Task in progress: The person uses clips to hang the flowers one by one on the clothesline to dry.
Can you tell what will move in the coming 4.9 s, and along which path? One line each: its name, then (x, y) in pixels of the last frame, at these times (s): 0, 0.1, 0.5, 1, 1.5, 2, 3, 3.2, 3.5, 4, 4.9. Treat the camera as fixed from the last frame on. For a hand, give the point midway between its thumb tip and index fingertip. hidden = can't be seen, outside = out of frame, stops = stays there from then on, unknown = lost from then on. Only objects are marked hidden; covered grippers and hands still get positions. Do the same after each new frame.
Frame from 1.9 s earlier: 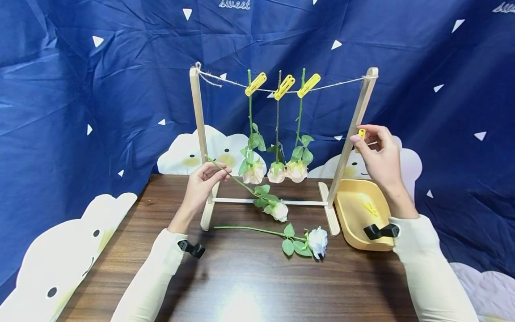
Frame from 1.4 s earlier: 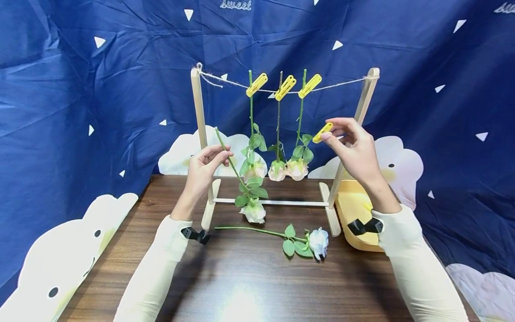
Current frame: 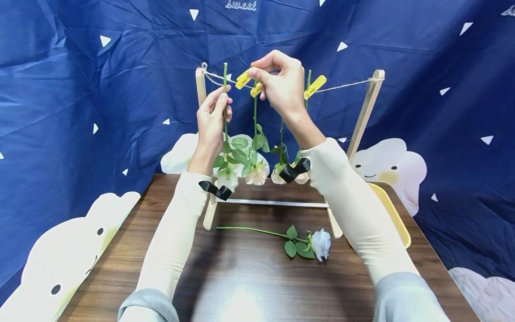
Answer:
pale blue rose: (286, 236) (286, 236) (286, 236) (286, 236) (286, 236) (286, 236) (286, 236) (286, 236) (286, 236) (290, 235) (293, 228)
yellow clip: (244, 79) (239, 79) (228, 80) stops
left hand: (235, 90) (235, 91) (235, 90) (235, 90) (234, 94) (230, 108) (250, 210) (248, 222) (241, 229) (241, 222) (245, 201)
right hand: (256, 68) (250, 67) (240, 67) (238, 70) (245, 71) (278, 85) (376, 147) (377, 167) (373, 194) unknown

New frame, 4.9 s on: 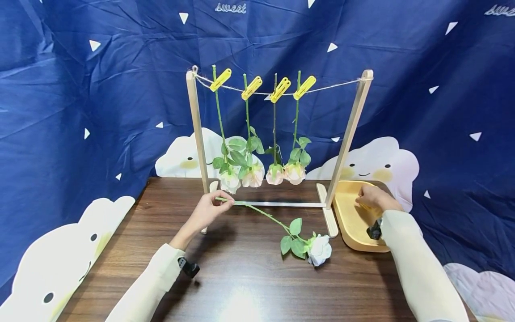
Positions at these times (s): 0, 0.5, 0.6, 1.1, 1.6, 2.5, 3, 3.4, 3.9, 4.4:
pale blue rose: (286, 228) (273, 219) (270, 218) (267, 205) (278, 197) (311, 172) (326, 151) (328, 144) (325, 138) (329, 138)
yellow clip: hidden hidden hidden (355, 169) (357, 147) (367, 113) (356, 87) (345, 78) (336, 83) (337, 83)
left hand: (239, 202) (236, 183) (237, 181) (252, 178) (273, 174) (325, 143) (341, 119) (344, 108) stops

